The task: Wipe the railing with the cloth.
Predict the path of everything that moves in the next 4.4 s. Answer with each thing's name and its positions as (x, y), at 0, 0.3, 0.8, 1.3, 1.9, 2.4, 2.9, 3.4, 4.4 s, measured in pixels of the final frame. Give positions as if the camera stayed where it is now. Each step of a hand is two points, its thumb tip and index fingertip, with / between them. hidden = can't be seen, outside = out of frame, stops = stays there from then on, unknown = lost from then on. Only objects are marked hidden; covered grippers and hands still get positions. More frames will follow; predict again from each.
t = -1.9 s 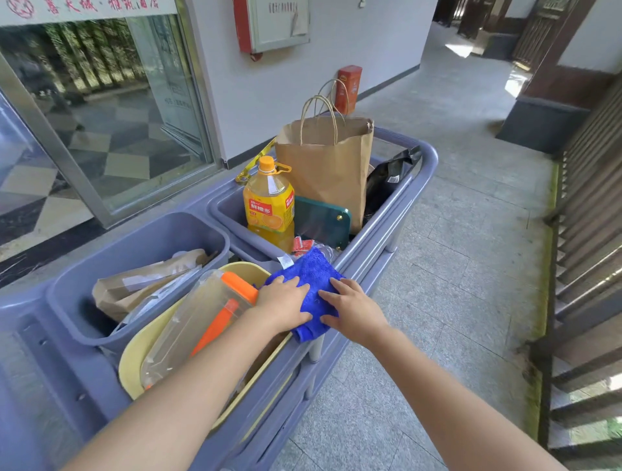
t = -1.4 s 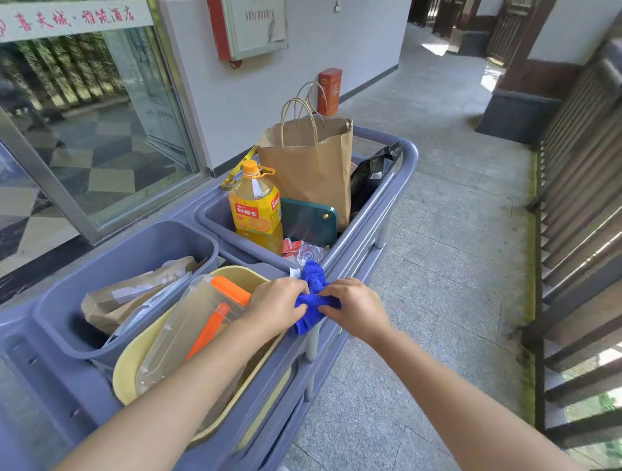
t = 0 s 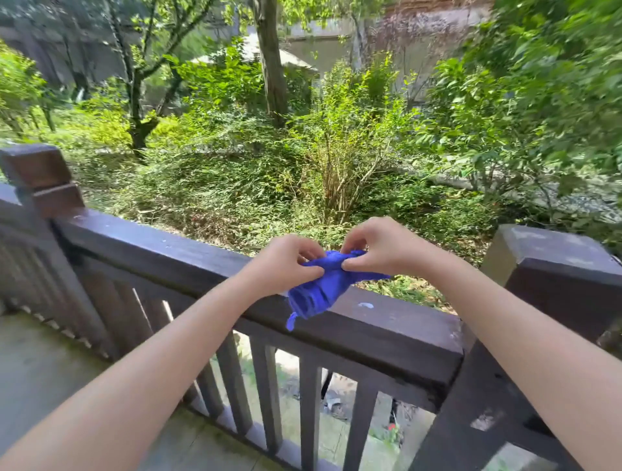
blue cloth: (326, 282) (370, 245) (399, 307) (395, 309) (388, 308) (376, 306) (256, 269) (219, 261) (152, 238)
left hand: (318, 271)/(324, 262) (366, 236)/(374, 228) (390, 308)/(392, 305) (395, 308)/(402, 286) (389, 309)/(397, 284) (406, 321)/(407, 298) (272, 275)/(279, 262) (232, 268)/(241, 253) (163, 244)/(176, 230)
right hand: (343, 262)/(341, 258) (388, 236)/(389, 231) (403, 315)/(411, 316) (402, 310)/(412, 284) (399, 310)/(406, 287) (417, 309)/(422, 295) (309, 284)/(328, 271) (257, 267)/(271, 258) (156, 251)/(191, 234)

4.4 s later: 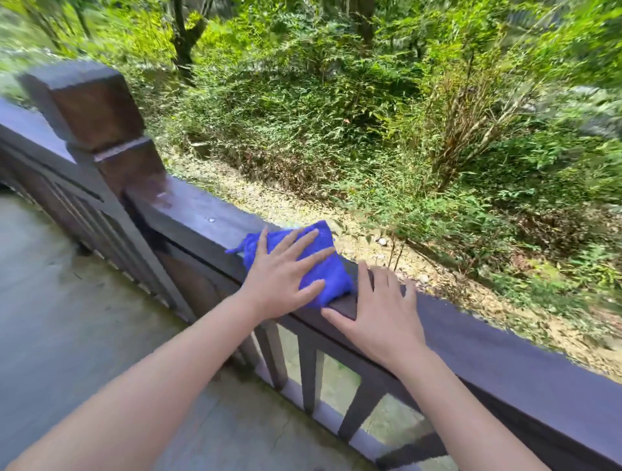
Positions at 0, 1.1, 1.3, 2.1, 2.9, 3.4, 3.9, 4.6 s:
blue cloth: (296, 262) (172, 197) (161, 195) (172, 199) (163, 209) (52, 229) outside outside
left hand: (321, 279)/(331, 247) (185, 198)/(203, 182) (168, 190)/(175, 172) (187, 197)/(178, 178) (164, 231)/(173, 205) (47, 230)/(64, 216) outside outside
right hand: (323, 304)/(362, 257) (196, 240)/(235, 201) (189, 235)/(228, 198) (191, 225)/(221, 186) (174, 223)/(180, 216) (76, 217)/(72, 214) outside outside

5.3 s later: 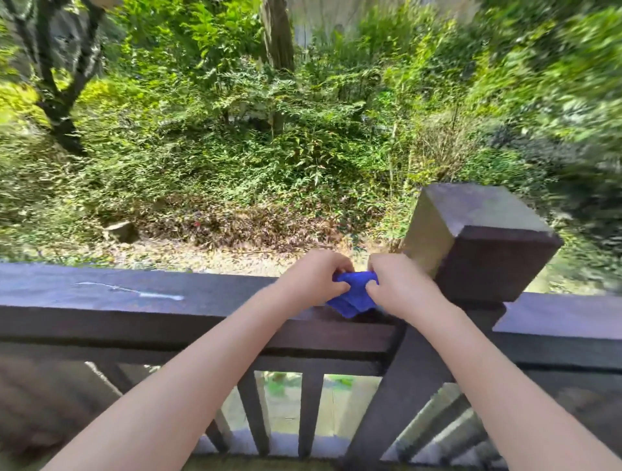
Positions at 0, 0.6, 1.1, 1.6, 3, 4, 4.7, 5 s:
blue cloth: (354, 293) (356, 294) (341, 296) (337, 294) (239, 301) (67, 290) (21, 283) outside
left hand: (344, 282)/(351, 274) (353, 295)/(359, 269) (336, 316)/(343, 287) (365, 293)/(373, 266) (302, 297)/(299, 271) (98, 290)/(111, 265) (60, 289)/(77, 260) outside
right hand: (375, 277)/(375, 275) (361, 295)/(378, 267) (344, 308)/(358, 281) (374, 312)/(383, 280) (325, 298)/(339, 272) (162, 287)/(194, 263) (86, 285)/(118, 260) (19, 283)/(56, 257)

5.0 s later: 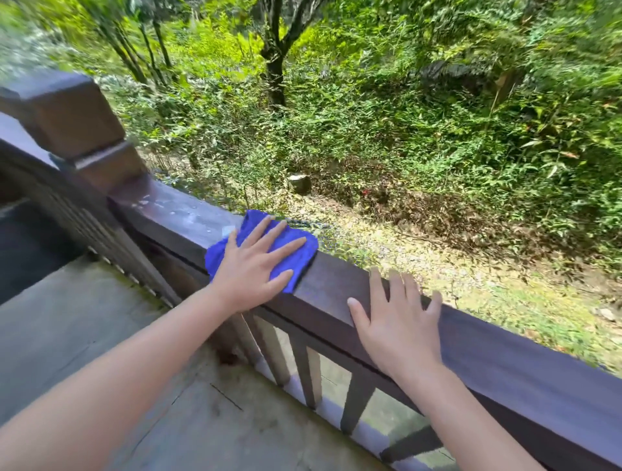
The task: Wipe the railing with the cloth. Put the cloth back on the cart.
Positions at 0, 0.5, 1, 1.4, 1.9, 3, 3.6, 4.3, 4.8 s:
blue cloth: (262, 254) (189, 218) (159, 197) (139, 192) (156, 219) (138, 211) (127, 211) outside hidden
left hand: (290, 269)/(302, 237) (212, 225)/(226, 202) (166, 208)/(190, 196) (149, 198)/(166, 182) (165, 232)/(182, 214) (128, 222)/(140, 200) (123, 200)/(129, 194) outside unknown
right hand: (354, 296)/(375, 263) (241, 241)/(265, 218) (209, 223)/(232, 206) (184, 210)/(207, 196) (190, 221)/(205, 199) (141, 216)/(143, 199) (144, 199)/(150, 195) outside unknown

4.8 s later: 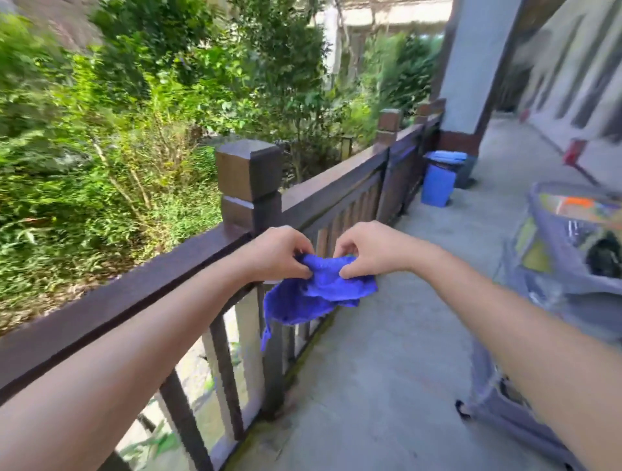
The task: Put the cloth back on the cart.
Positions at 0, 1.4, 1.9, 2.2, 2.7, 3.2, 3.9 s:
blue cloth: (316, 288) (434, 170) (460, 160) (486, 161) (545, 159) (589, 172) (578, 191)
left hand: (305, 269)/(305, 267) (431, 163)/(432, 158) (460, 155)/(461, 155) (487, 155)/(489, 156) (547, 154)/(549, 156) (594, 167)/(597, 168) (588, 189)/(585, 187)
right hand: (344, 270)/(338, 268) (446, 168)/(445, 168) (471, 157)/(472, 158) (498, 158)/(500, 158) (556, 157)/(558, 157) (598, 171)/(602, 171) (578, 190)/(581, 192)

